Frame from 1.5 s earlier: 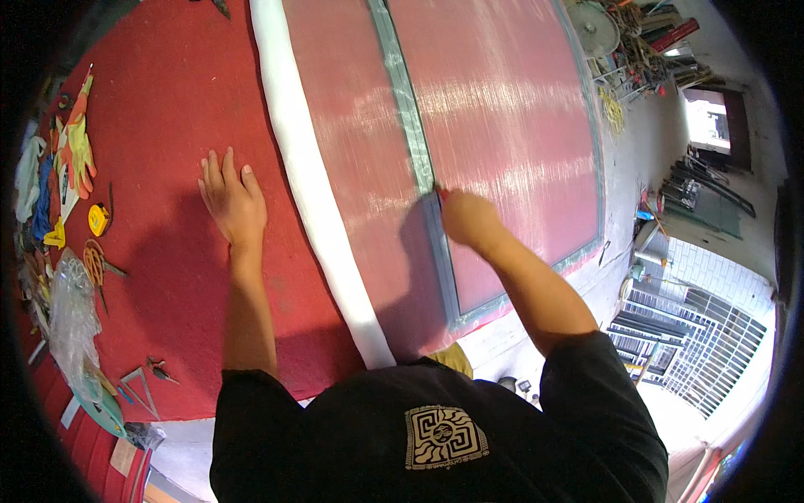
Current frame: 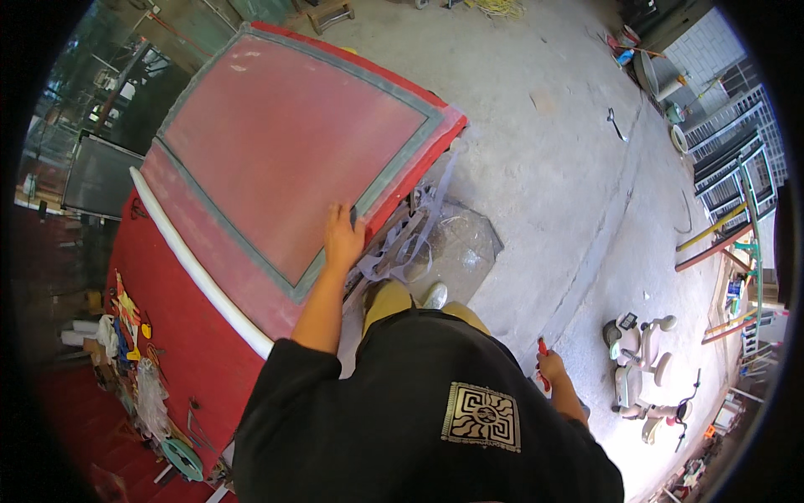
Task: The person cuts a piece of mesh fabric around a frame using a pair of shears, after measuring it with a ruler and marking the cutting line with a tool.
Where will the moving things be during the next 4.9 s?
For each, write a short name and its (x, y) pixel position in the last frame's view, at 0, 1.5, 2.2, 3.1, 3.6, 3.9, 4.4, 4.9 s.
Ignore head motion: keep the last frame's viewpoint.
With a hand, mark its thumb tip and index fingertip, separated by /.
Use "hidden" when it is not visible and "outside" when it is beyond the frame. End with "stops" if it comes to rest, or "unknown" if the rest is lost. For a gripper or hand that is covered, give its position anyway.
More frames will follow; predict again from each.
red spline roller tool: (544, 361) (581, 108) (531, 30) outside outside outside (222, 21) (182, 77)
left hand: (359, 219)/(347, 204) (380, 119)/(354, 121) (375, 101)/(357, 109) (377, 44)/(384, 47) (268, 18)/(268, 28) (310, 23)/(317, 29) (269, 43)/(272, 47) (258, 53)/(265, 57)
right hand: (540, 355)/(539, 358) (580, 110)/(585, 119) (529, 31)/(536, 37) outside outside outside (225, 20)/(227, 21) (185, 74)/(186, 73)

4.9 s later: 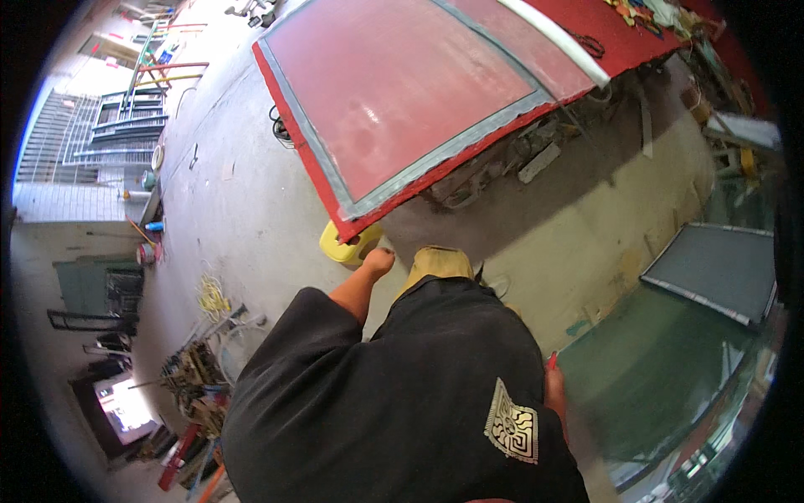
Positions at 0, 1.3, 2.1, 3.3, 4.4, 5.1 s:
red spline roller tool: (551, 363) (593, 94) (542, 51) (481, 36) (474, 31) (486, 46)
left hand: (391, 259)/(391, 255) (528, 96)/(504, 79) (539, 71)/(517, 58) (535, 64)/(511, 54) (537, 66)/(514, 56) (539, 67)/(521, 61)
right hand: (544, 365)/(542, 368) (594, 98)/(590, 97) (546, 54)/(543, 54) (480, 38)/(497, 45) (479, 34)/(493, 38) (492, 46)/(499, 50)

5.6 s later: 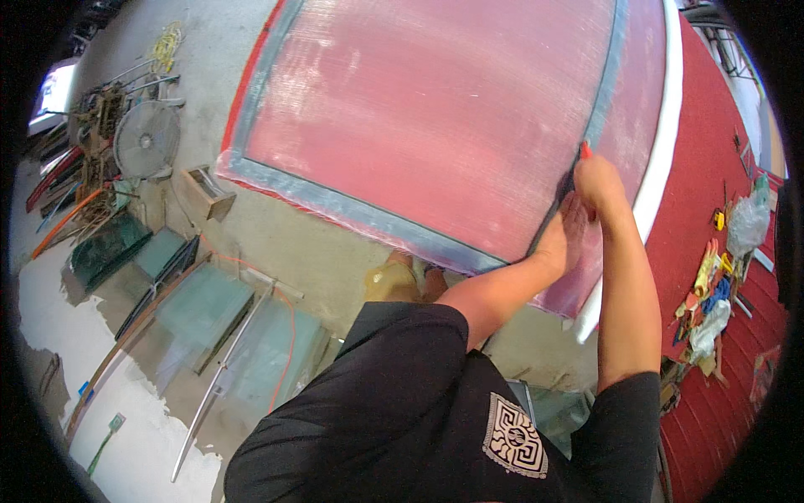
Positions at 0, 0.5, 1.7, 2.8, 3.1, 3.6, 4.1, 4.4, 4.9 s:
red spline roller tool: (585, 155) (585, 160) (575, 165) (565, 213) (568, 203) (549, 228) (572, 172) (579, 163) (544, 241)
left hand: (575, 230)/(584, 205) (586, 216)/(586, 195) (586, 235)/(590, 199) (579, 255)/(583, 234) (576, 274)/(579, 250) (578, 277)/(583, 235) (574, 270)/(581, 239) (575, 267)/(578, 237) (577, 263)/(584, 231)
right hand: (586, 177)/(587, 182) (577, 184)/(582, 189) (576, 183)/(577, 190) (563, 218)/(570, 223) (559, 216)/(562, 230) (549, 233)/(562, 226) (572, 192)/(572, 196) (576, 172)/(576, 180) (544, 238)/(562, 217)

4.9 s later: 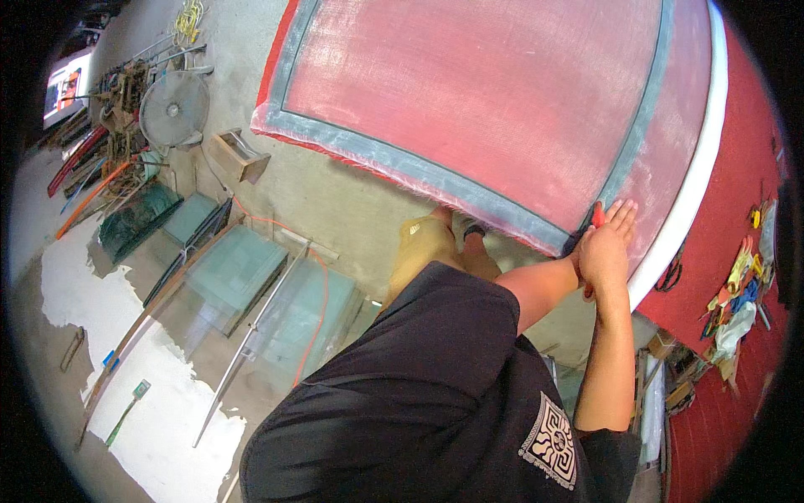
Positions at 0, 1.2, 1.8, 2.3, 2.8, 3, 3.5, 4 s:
red spline roller tool: (598, 219) (600, 205) (584, 233) (591, 223) (583, 250) (584, 251) (588, 232) (572, 252)
left hand: (623, 248)/(635, 217) (573, 247)/(596, 236) (607, 279)/(621, 241) (607, 279)/(622, 242) (605, 281)/(623, 247) (607, 278)/(621, 246) (562, 329)/(578, 318) (532, 275)/(527, 269)
right hand: (598, 216)/(618, 198) (594, 232)/(598, 225) (582, 251)/(602, 226) (581, 245)/(602, 225) (578, 253)/(601, 230) (574, 247)/(607, 227) (579, 252)/(577, 258) (571, 267)/(577, 245)

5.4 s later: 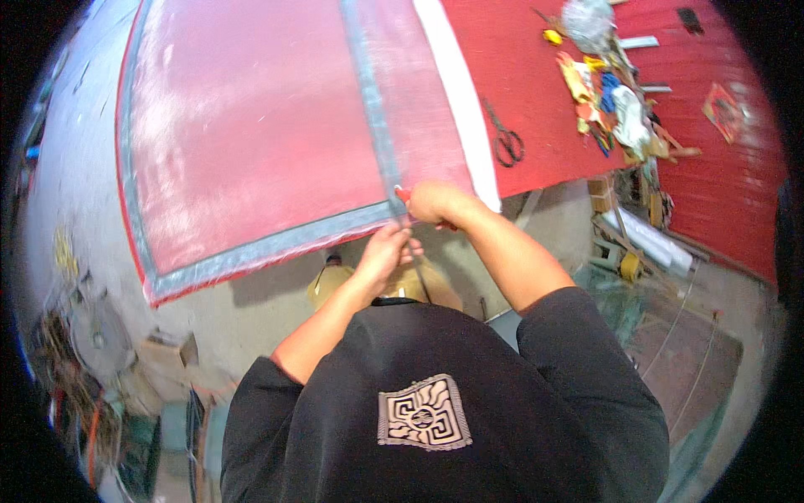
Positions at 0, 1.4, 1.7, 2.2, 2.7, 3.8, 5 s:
red spline roller tool: (406, 195) (541, 130) stops
black shears: (502, 136) (508, 173) (449, 208) (443, 207) (419, 196) (431, 240) (476, 220)
black rubber spline strip: (417, 267) (404, 295) (413, 296) (411, 297) (414, 280) (405, 292) (395, 256)
left hand: (409, 231)/(415, 228) (381, 214)/(372, 214) (391, 211)/(382, 213) (394, 212)/(386, 214) (394, 208)/(386, 211) (407, 210)/(398, 217) (399, 191)/(415, 190)
right hand: (420, 206)/(424, 210) (508, 183)/(510, 174) (461, 215)/(465, 198) (456, 210)/(461, 196) (439, 186)/(438, 174) (431, 245)/(439, 257) (453, 248)/(455, 238)

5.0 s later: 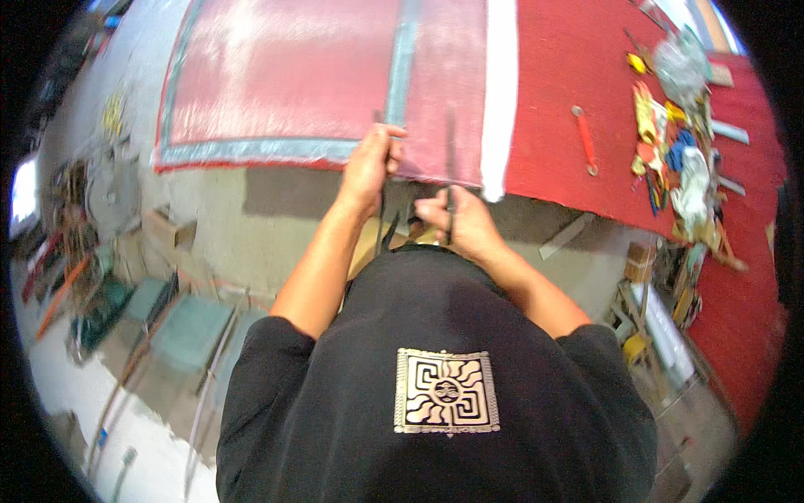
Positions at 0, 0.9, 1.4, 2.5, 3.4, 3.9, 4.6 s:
black shears: (450, 182) (546, 91) (556, 152) (447, 159) (432, 213) (443, 242) (234, 154)
black rubber spline strip: (381, 207) (345, 161) (586, 91) stops
left hand: (381, 127)/(403, 135) (345, 154)/(354, 152) (327, 285)/(324, 287) (233, 182)/(217, 173) (235, 178)/(217, 145) (211, 158)/(196, 147) (202, 148)/(222, 145)
right hand: (421, 208)/(431, 202) (534, 95)/(534, 95) (548, 150)/(548, 155) (440, 178)/(450, 177) (417, 227)/(431, 230) (428, 251)/(441, 256) (236, 170)/(255, 160)

